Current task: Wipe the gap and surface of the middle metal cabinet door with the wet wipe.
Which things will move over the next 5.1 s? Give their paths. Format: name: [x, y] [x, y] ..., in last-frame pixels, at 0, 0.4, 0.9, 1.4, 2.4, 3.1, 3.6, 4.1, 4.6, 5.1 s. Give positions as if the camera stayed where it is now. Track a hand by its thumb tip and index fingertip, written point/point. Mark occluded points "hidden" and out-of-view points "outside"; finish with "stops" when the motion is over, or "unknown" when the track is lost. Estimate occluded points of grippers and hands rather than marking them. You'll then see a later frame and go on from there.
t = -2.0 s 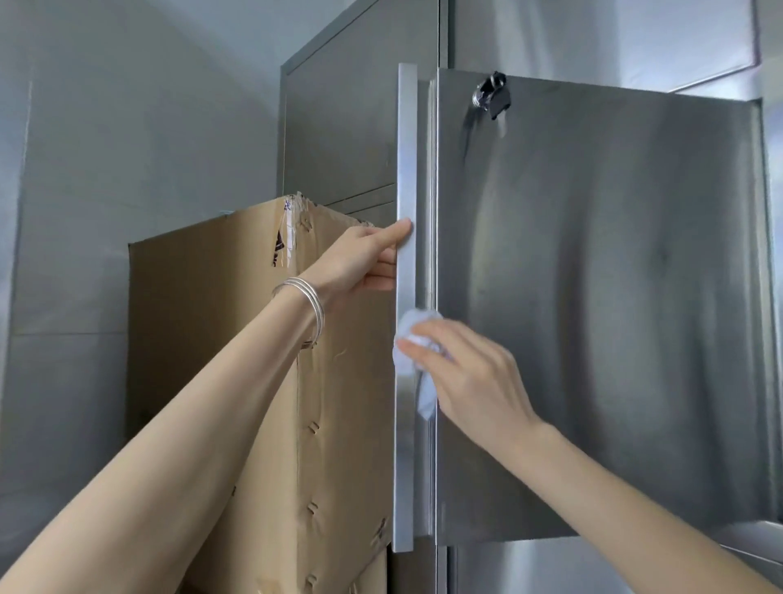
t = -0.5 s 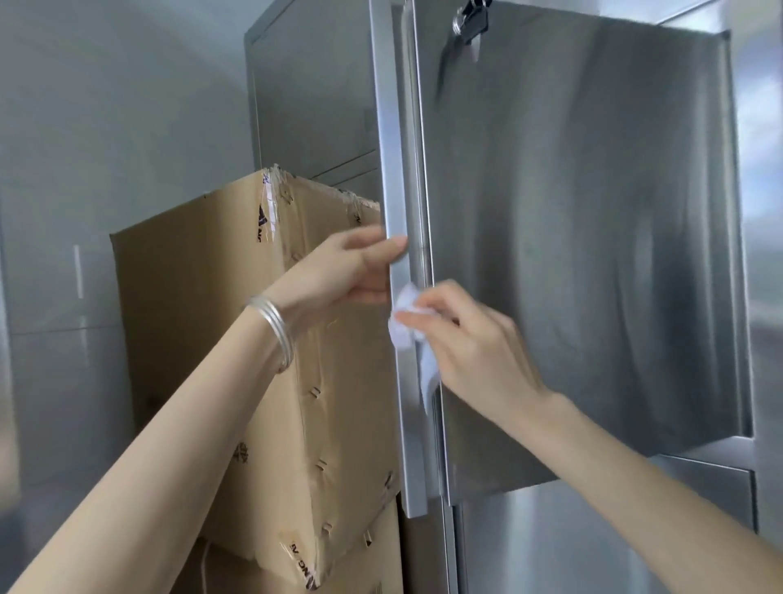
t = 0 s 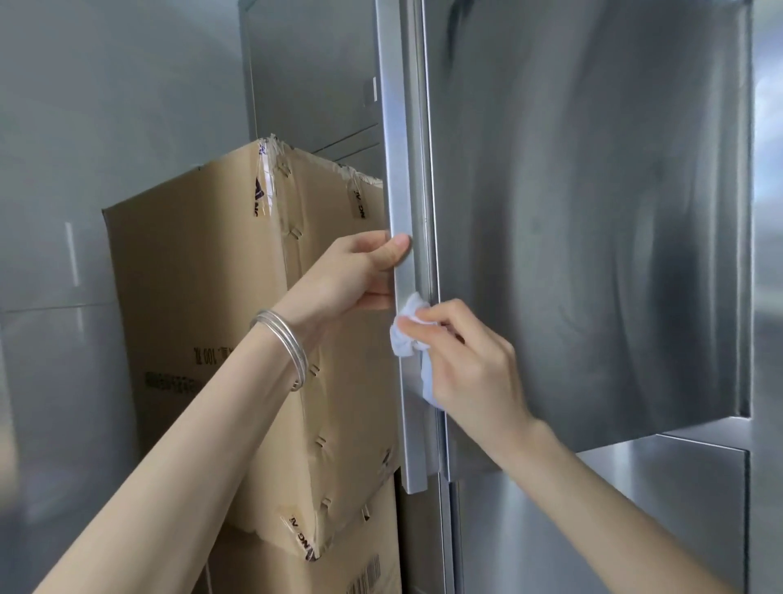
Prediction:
white wet wipe: [412, 333] [419, 450] [416, 431] [405, 358] [519, 344] [567, 296] [578, 323] stops
steel cabinet door with key lock: [581, 208] [581, 213] [573, 209] [566, 221] [563, 223] [557, 228] [567, 238] [579, 228] [588, 208] [588, 208]
steel cabinet door with key lock: [599, 527] [599, 527] [599, 527] [599, 527] [599, 527] [599, 527] [599, 527] [599, 527] [599, 527] [538, 460]
left hand: [411, 235]/[421, 258] [412, 238]/[418, 257] [410, 234]/[421, 250] [404, 237]/[416, 253] [394, 281]/[387, 232] [491, 342]/[481, 291] [507, 369]/[501, 333] [513, 378]/[509, 342] [476, 430]/[461, 416] [474, 427]/[461, 417]
right hand: [449, 324]/[414, 318] [433, 427]/[414, 423] [406, 428]/[398, 419] [438, 356]/[406, 346] [512, 336]/[499, 330] [595, 314]/[569, 298] [568, 330]/[560, 328] [592, 334]/[576, 324] stops

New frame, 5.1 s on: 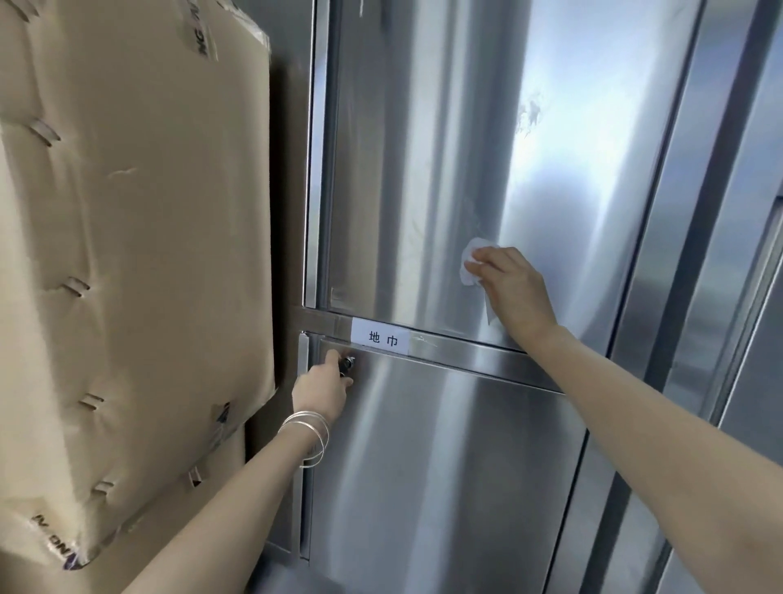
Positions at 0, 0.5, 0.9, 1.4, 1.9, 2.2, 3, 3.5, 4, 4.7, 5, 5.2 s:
white wet wipe: [476, 265] [443, 304] [265, 560] [230, 588] [223, 581] outside outside outside outside outside outside outside
steel cabinet door with key lock: [434, 484] outside outside hidden outside outside outside outside outside outside outside outside
left hand: [345, 375]/[332, 363] [316, 457]/[297, 414] [256, 560]/[225, 487] outside/[231, 584] outside/[237, 593] outside [230, 515]/[242, 513] [235, 516]/[245, 523] [236, 550]/[232, 568] [234, 566]/outside [233, 573]/outside [233, 570]/outside
right hand: [483, 274]/[470, 266] [459, 313]/[448, 296] [287, 571]/[272, 548] [249, 584]/[226, 569] [228, 585]/[223, 549] outside outside outside outside outside outside outside

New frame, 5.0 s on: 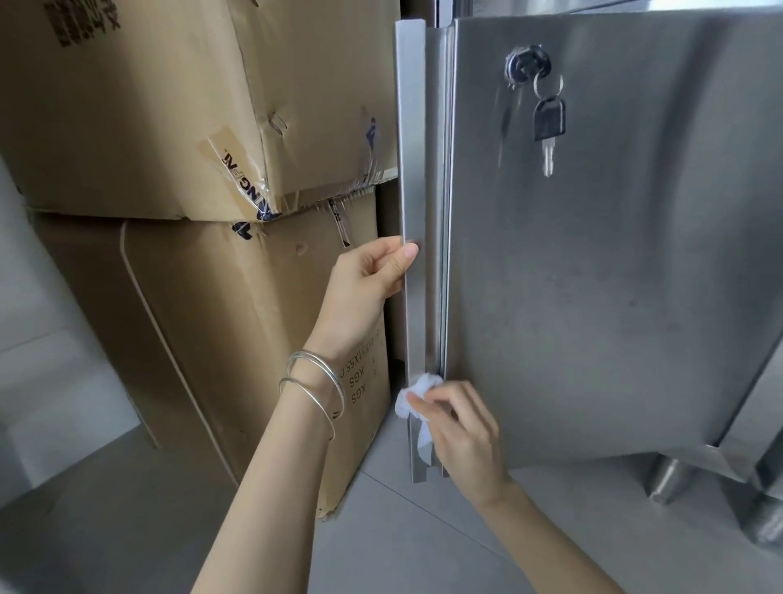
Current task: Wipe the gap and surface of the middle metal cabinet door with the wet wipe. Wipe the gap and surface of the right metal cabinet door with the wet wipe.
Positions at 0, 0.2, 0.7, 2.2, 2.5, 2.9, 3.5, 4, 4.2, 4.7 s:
white wet wipe: [417, 404] [421, 449] [422, 455] [424, 397] [430, 452] [569, 286] [715, 189] [705, 185] [718, 153] hidden
steel cabinet door with key lock: [599, 251] [602, 253] [601, 249] [614, 260] [616, 259] [608, 236] [596, 231] [616, 228] [626, 207] [626, 207]
left hand: [413, 244]/[396, 275] [412, 245]/[410, 270] [414, 248]/[411, 273] [414, 245]/[409, 270] [410, 239]/[411, 263] [448, 247]/[433, 198] [573, 246]/[549, 178] [584, 234]/[563, 159] [583, 203]/[569, 148] unknown
right hand: [443, 389]/[414, 389] [442, 439]/[418, 443] [430, 448]/[418, 448] [440, 389]/[425, 391] [439, 474]/[431, 466] [596, 295]/[565, 274] [739, 198]/[709, 176] [731, 192]/[711, 174] [747, 169]/[722, 144] unknown

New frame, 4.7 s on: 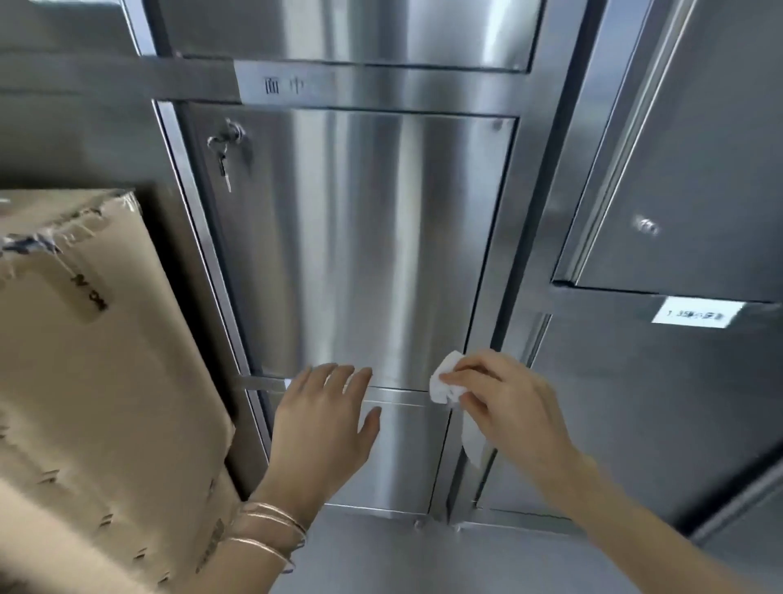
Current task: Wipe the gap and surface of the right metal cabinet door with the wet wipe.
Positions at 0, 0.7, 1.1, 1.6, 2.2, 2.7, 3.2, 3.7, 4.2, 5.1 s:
white wet wipe: [449, 386] outside outside outside outside outside outside outside outside outside
left hand: [365, 429]/[358, 388] [638, 102]/[625, 41] outside outside outside outside outside outside outside outside
right hand: [469, 403]/[449, 384] outside outside outside outside outside outside outside outside outside

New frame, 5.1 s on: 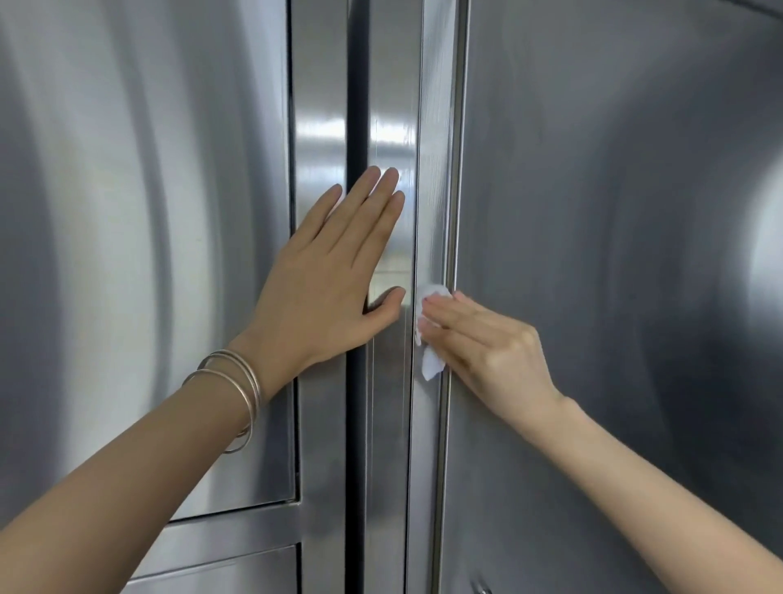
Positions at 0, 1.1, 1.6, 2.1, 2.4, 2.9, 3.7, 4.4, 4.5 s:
white wet wipe: [432, 325] [425, 437] [423, 501] [423, 507] [424, 474] [424, 509] outside outside outside
left hand: [397, 272]/[392, 183] [385, 428]/[392, 354] [382, 427]/[390, 353] [381, 433]/[388, 354] [384, 463]/[393, 386] [383, 523]/[391, 450] [387, 532]/[391, 453] [382, 532]/[390, 453] [380, 533]/[390, 454]
right hand: [438, 328]/[430, 318] [420, 439]/[418, 430] [418, 513]/[418, 511] [435, 541]/[419, 513] [429, 483]/[419, 467] [425, 513]/[419, 508] outside outside outside

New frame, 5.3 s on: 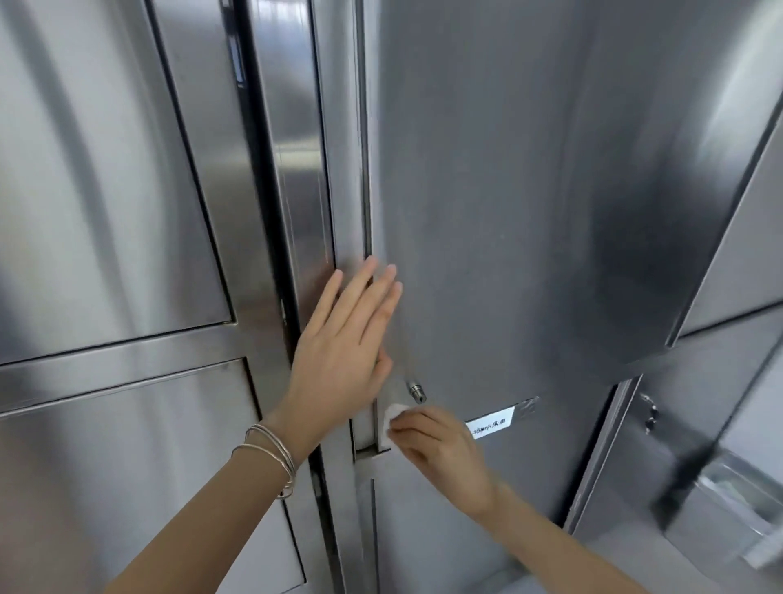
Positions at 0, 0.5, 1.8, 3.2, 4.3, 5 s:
white wet wipe: [395, 420] [680, 345] outside outside outside outside
left hand: [370, 337]/[388, 278] [594, 311]/[616, 270] [748, 179]/[766, 130] outside outside [762, 93]/[782, 33]
right hand: [394, 434]/[393, 438] [679, 353]/[682, 348] outside outside outside outside

